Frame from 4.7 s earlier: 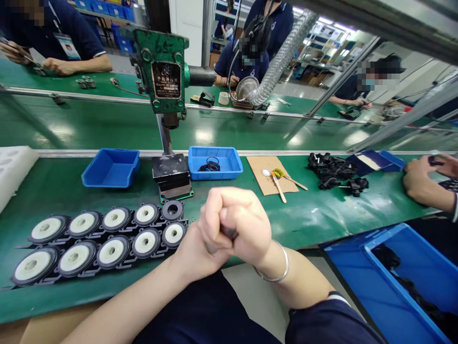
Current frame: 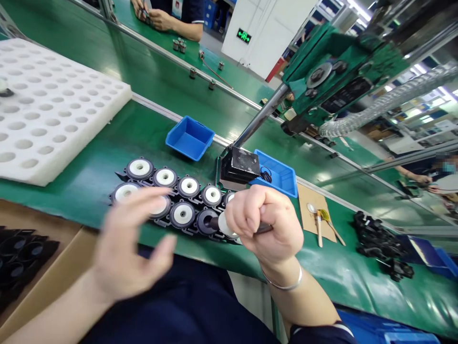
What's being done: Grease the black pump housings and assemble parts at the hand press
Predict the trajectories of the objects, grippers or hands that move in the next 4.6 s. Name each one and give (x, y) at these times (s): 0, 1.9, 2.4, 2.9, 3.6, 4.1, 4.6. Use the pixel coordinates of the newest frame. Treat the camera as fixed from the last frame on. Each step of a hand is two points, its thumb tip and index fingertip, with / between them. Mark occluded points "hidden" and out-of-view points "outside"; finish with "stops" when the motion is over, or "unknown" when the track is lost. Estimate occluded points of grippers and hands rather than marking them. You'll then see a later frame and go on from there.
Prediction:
gray-handled pin tool: (256, 227) (363, 297) (370, 293) (404, 295) (276, 234) (226, 226) (232, 216)
white impeller rotor: (226, 223) (260, 277) (257, 271) (227, 227) (208, 221) stops
left hand: (165, 223)/(156, 195) (289, 279)/(277, 285) (285, 277)/(276, 282) (250, 238)/(246, 233) (196, 208)/(209, 182) (77, 168)/(86, 149) (49, 165)/(77, 158)
right hand: (248, 215)/(256, 232) (343, 281)/(367, 304) (347, 276)/(376, 304) outside (264, 218)/(271, 233) (218, 213)/(221, 226) (218, 208)/(228, 212)

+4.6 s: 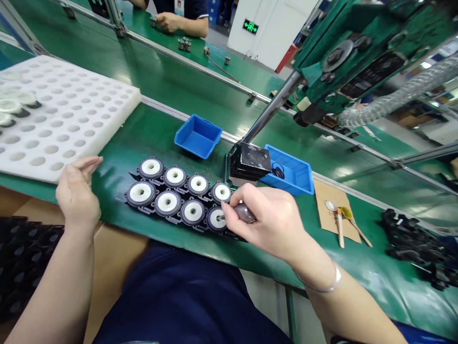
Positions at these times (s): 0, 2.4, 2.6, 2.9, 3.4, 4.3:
gray-handled pin tool: (241, 213) (167, 164) (142, 165) (138, 171) (132, 178) (274, 253)
white impeller rotor: (140, 192) (140, 192) (140, 192) (140, 192) (169, 206) (226, 233)
left hand: (70, 167)/(95, 159) (72, 168)/(103, 163) (71, 167)/(103, 163) (72, 167)/(104, 163) (74, 168)/(104, 163) (249, 240)/(249, 231)
right hand: (227, 205)/(237, 209) (145, 166)/(156, 170) (131, 164)/(140, 167) (127, 167)/(135, 168) (123, 177)/(132, 176) (234, 235)/(257, 260)

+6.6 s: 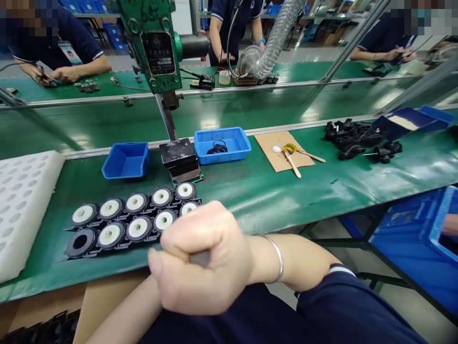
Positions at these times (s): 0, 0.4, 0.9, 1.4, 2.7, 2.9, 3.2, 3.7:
gray-handled pin tool: (199, 258) (170, 226) (144, 199) hidden (14, 236) outside (82, 156) (83, 162)
white impeller rotor: hidden (195, 230) (64, 235) (79, 238) stops

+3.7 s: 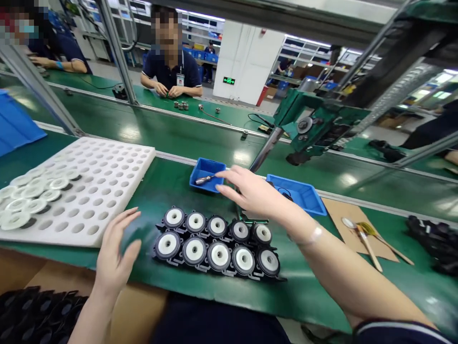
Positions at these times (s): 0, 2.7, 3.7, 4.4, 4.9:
black pump housing with white shaft: hidden hidden outside outside (381, 282)
left hand: (144, 235)/(143, 212) outside/(403, 341) outside (444, 341)/(406, 293) (402, 278)/(379, 266)
right hand: (220, 189)/(218, 178) outside outside outside (417, 273)/(402, 264)

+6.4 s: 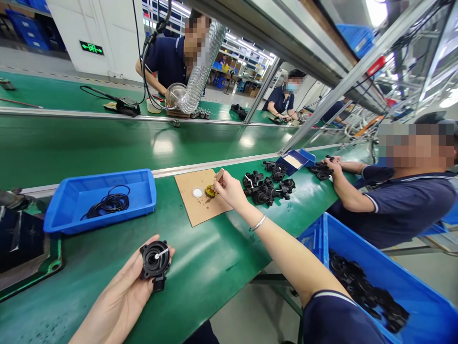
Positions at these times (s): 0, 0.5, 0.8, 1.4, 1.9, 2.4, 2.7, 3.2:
black pump housing with white shaft: (155, 262) (153, 263) (153, 263) (154, 263) (155, 257) (134, 302) (133, 307) (137, 307)
wooden-handled grease brush: (217, 181) (228, 183) (231, 183) (232, 190) (237, 188) (169, 243) (163, 249) (162, 251)
left hand: (143, 251)/(153, 237) (150, 256)/(151, 237) (151, 259)/(152, 237) (146, 253)/(154, 239) (144, 254)/(154, 237) (120, 285)/(144, 276) (120, 286)/(145, 279) (124, 285)/(149, 281)
right hand: (215, 182)/(216, 180) (226, 174)/(225, 177) (231, 172)/(229, 176) (233, 185)/(234, 183) (239, 186)/(242, 184) (170, 248)/(171, 241) (160, 260)/(162, 252) (162, 261)/(160, 257)

